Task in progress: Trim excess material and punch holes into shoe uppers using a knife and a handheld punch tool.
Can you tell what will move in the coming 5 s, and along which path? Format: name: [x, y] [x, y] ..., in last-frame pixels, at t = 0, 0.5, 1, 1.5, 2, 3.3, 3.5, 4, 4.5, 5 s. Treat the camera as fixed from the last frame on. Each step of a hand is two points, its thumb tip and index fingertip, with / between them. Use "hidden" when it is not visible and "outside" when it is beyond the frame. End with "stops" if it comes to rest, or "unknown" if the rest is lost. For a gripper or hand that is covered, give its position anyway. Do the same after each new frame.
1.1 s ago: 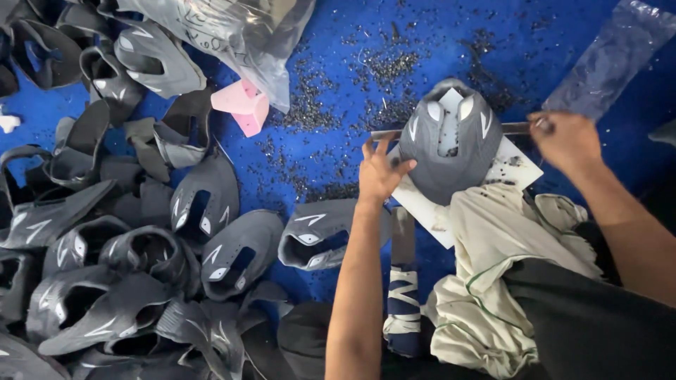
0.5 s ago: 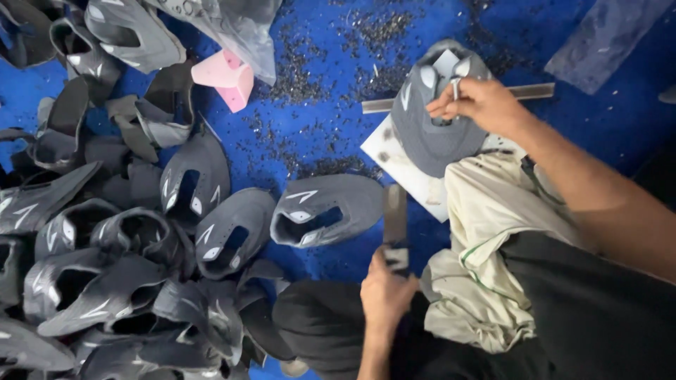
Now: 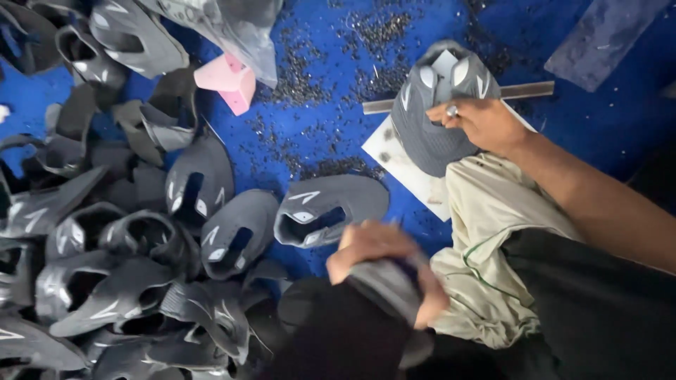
flat metal blade with cloth-wrapped handle: [370, 301] [388, 188] [423, 163] [442, 145] [442, 144] [363, 285] [398, 165] [397, 162] [406, 155] [393, 155]
thin metal hole punch: [452, 111] [461, 78] [469, 79] [473, 70] [478, 60] [431, 104] [434, 90] [442, 72] [451, 52] [449, 35]
left hand: [428, 261]/[390, 242] [430, 227]/[404, 223] [449, 205]/[424, 193] [451, 197]/[426, 185] [453, 196]/[429, 186] [422, 220]/[395, 218] [430, 203]/[407, 202] [431, 201]/[407, 198] [437, 201]/[410, 196] [427, 200]/[404, 196]
right hand: [448, 118]/[435, 114] [454, 84]/[446, 89] [464, 95]/[459, 91] [458, 90]/[447, 83] [463, 73]/[460, 70] [430, 111]/[420, 109] [432, 100]/[429, 97] [429, 84]/[425, 83] [433, 57]/[429, 60] [436, 40]/[432, 46]

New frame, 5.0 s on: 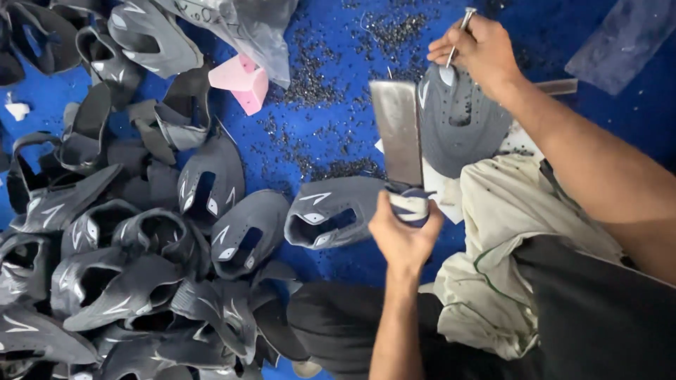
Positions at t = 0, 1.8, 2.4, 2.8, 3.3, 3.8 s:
flat metal blade with cloth-wrapped handle: [401, 156] [438, 274] [438, 274] [438, 274] [438, 274] [428, 235]
thin metal hole punch: [459, 38] hidden hidden [501, 95] [490, 153] [489, 84]
gray shoe upper with white markings: [461, 114] outside hidden hidden hidden hidden
gray shoe upper with white markings: hidden [104, 246] [485, 99] [465, 121] [458, 116] [465, 115]
left hand: [435, 203]/[411, 199] [205, 255]/[166, 251] [435, 103]/[436, 85] [418, 172]/[445, 147] [454, 202]/[460, 171] [429, 275]/[391, 244]
right hand: [446, 43]/[442, 49] [235, 168]/[231, 121] [497, 112]/[516, 46] [534, 140]/[495, 103] [504, 154]/[489, 121] [480, 93]/[471, 96]

